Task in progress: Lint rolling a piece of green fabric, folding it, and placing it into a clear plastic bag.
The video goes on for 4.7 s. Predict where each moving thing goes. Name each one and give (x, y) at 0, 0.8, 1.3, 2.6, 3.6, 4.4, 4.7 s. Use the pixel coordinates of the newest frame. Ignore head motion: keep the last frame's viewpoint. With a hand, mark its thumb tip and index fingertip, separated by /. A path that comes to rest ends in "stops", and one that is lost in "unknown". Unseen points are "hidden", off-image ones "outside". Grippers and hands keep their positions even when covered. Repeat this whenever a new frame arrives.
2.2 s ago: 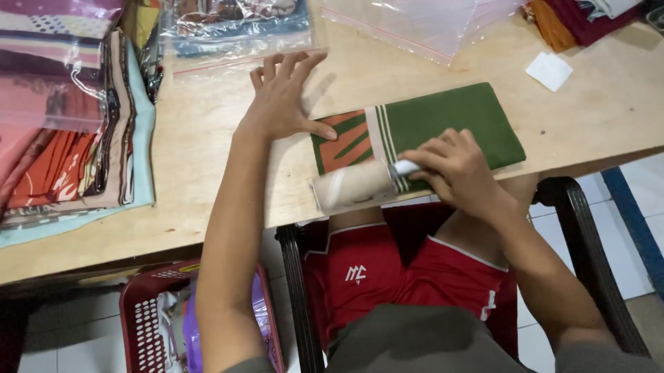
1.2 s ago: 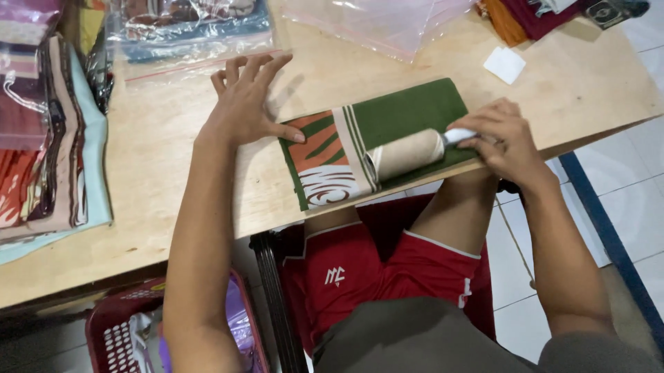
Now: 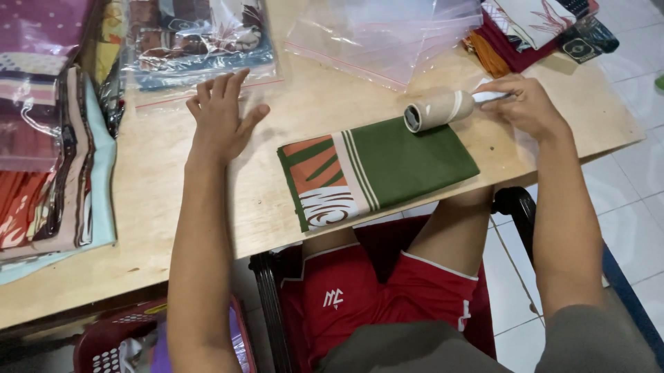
lint roller: (446, 108) (408, 122) (372, 122) (464, 124) (425, 88) (421, 113) (422, 114)
left hand: (266, 105)/(248, 72) (251, 94)/(234, 68) (252, 94)/(235, 69) (262, 97)/(245, 69) (309, 167)/(295, 147) (567, 358)/(515, 352) (520, 347)/(493, 341)
right hand: (482, 110)/(477, 90) (446, 118)/(437, 99) (412, 115)/(403, 96) (495, 168)/(496, 184) (441, 118)/(450, 112) (446, 127)/(442, 116) (451, 129)/(446, 120)

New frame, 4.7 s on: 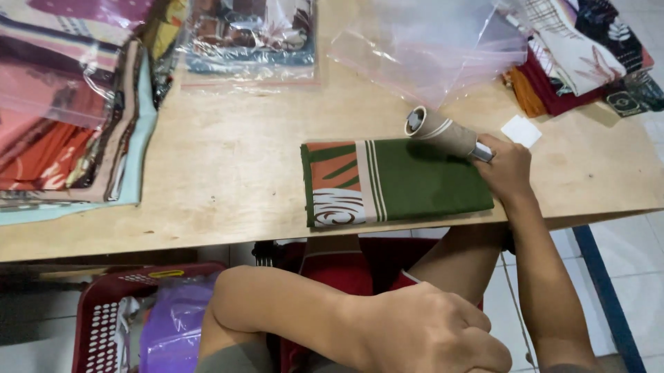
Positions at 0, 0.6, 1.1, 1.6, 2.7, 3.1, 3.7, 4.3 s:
lint roller: (448, 136) (454, 146) (452, 147) (448, 144) (460, 136) (463, 128) (456, 83) (447, 174)
folded green fabric with orange pattern: (395, 181) (395, 181) (395, 181) (395, 181) (395, 181) (395, 183) (391, 167) (372, 130)
left hand: outside/(469, 366) (452, 323)/(468, 315) (448, 305)/(466, 305) (467, 300)/(458, 308) (362, 168)/(352, 162) (329, 156)/(317, 142) (321, 136)/(323, 130) (310, 176)/(317, 176)
right hand: (474, 156)/(471, 146) (478, 162)/(471, 147) (476, 162)/(473, 149) (473, 163)/(471, 145) (481, 156)/(483, 157) (477, 151)/(484, 154) (462, 127)/(470, 127) (480, 182)/(470, 171)

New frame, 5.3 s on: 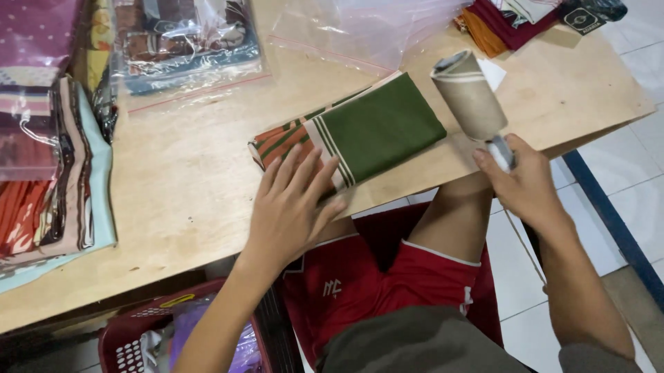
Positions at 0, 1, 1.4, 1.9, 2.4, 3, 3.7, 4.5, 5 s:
lint roller: (473, 106) (424, 98) (415, 93) (418, 106) (359, 137) (258, 181) (323, 160) (421, 106) (420, 106)
left hand: (347, 201)/(336, 158) (350, 180)/(330, 142) (350, 181)/(331, 143) (340, 179)/(319, 145) (301, 180)/(275, 148) (226, 196)/(210, 144) (300, 184)/(278, 141) (312, 189)/(289, 152) (312, 191)/(289, 152)
right hand: (478, 153)/(494, 166) (442, 131)/(456, 140) (432, 127)/(453, 130) (428, 155)/(452, 156) (374, 198)/(390, 179) (307, 241)/(279, 216) (362, 230)/(344, 187) (443, 172)/(444, 132) (442, 178)/(442, 135)

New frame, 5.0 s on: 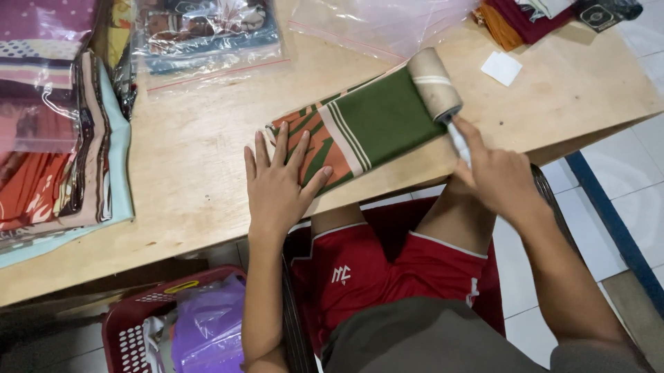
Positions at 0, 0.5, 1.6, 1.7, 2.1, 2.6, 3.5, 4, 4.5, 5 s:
lint roller: (438, 91) (421, 87) (383, 146) (348, 161) (292, 183) (263, 160) (272, 135) (306, 81) (285, 93) (330, 75)
left hand: (329, 170)/(306, 132) (332, 170)/(307, 135) (265, 146)/(246, 115) (250, 150)/(230, 116) (212, 180)/(201, 122) (214, 189)/(200, 123) (240, 176)/(214, 118) (328, 164)/(224, 116) (329, 167)/(224, 125) (323, 162)/(253, 114)
right hand: (457, 164)/(459, 120) (455, 149)/(445, 114) (412, 228)/(409, 182) (378, 241)/(361, 199) (341, 257)/(313, 218) (312, 222)/(282, 191) (320, 199)/(294, 154) (350, 102)/(354, 88) (330, 90)/(322, 70) (372, 72)/(363, 56)

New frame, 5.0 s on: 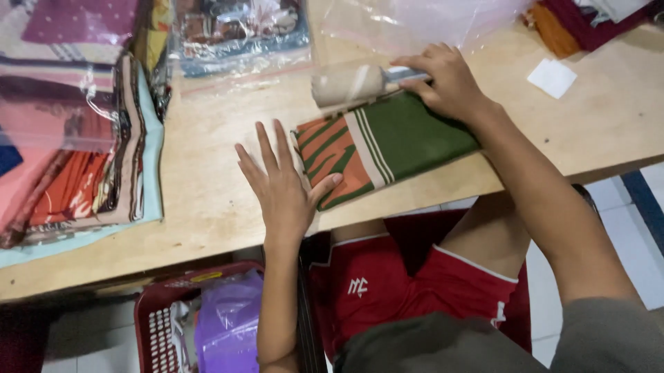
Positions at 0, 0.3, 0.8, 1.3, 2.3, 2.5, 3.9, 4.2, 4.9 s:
lint roller: (357, 83) (384, 85) (431, 57) (472, 18) (474, 132) (471, 133) (353, 192) (427, 164) (316, 176)
left hand: (343, 174)/(275, 124) (341, 177)/(315, 137) (340, 175)/(313, 138) (342, 175)/(314, 138) (334, 174)/(311, 141) (334, 173)/(311, 141) (295, 159)/(281, 130) (319, 167)/(295, 129) (316, 203)/(290, 161)
right hand: (401, 81)/(393, 64) (426, 85)/(419, 64) (472, 61)/(479, 46) (510, 39)/(524, 55) (523, 131)/(509, 111) (518, 132)/(506, 108) (397, 183)/(387, 170) (463, 201)/(458, 183) (342, 232)/(335, 215)

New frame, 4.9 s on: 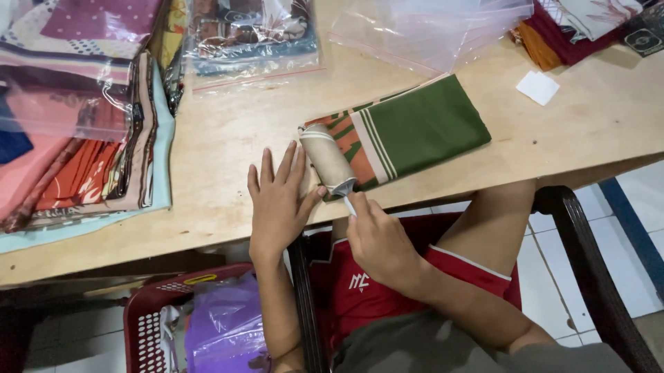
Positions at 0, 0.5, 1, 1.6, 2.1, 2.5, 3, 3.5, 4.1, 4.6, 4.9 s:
lint roller: (330, 163) (351, 156) (463, 115) (400, 144) (473, 102) (460, 120) (344, 150) (321, 153) (324, 150) (534, 38) (492, 23)
left hand: (329, 189)/(304, 149) (332, 190)/(324, 162) (339, 193)/(325, 162) (381, 182)/(367, 140) (381, 181)/(363, 142) (382, 179)/(355, 138) (306, 159)/(290, 127) (306, 154)/(284, 122) (298, 152)/(277, 123) (377, 190)/(355, 141) (379, 192)/(356, 142)
right hand: (353, 217)/(346, 202) (371, 204)/(375, 187) (475, 162)/(484, 147) (426, 193)/(428, 176) (488, 144)/(492, 133) (468, 176)/(473, 160) (361, 205)/(350, 188) (348, 213)/(339, 200) (354, 202)/(336, 186) (548, 72)/(561, 51) (508, 57)/(516, 26)

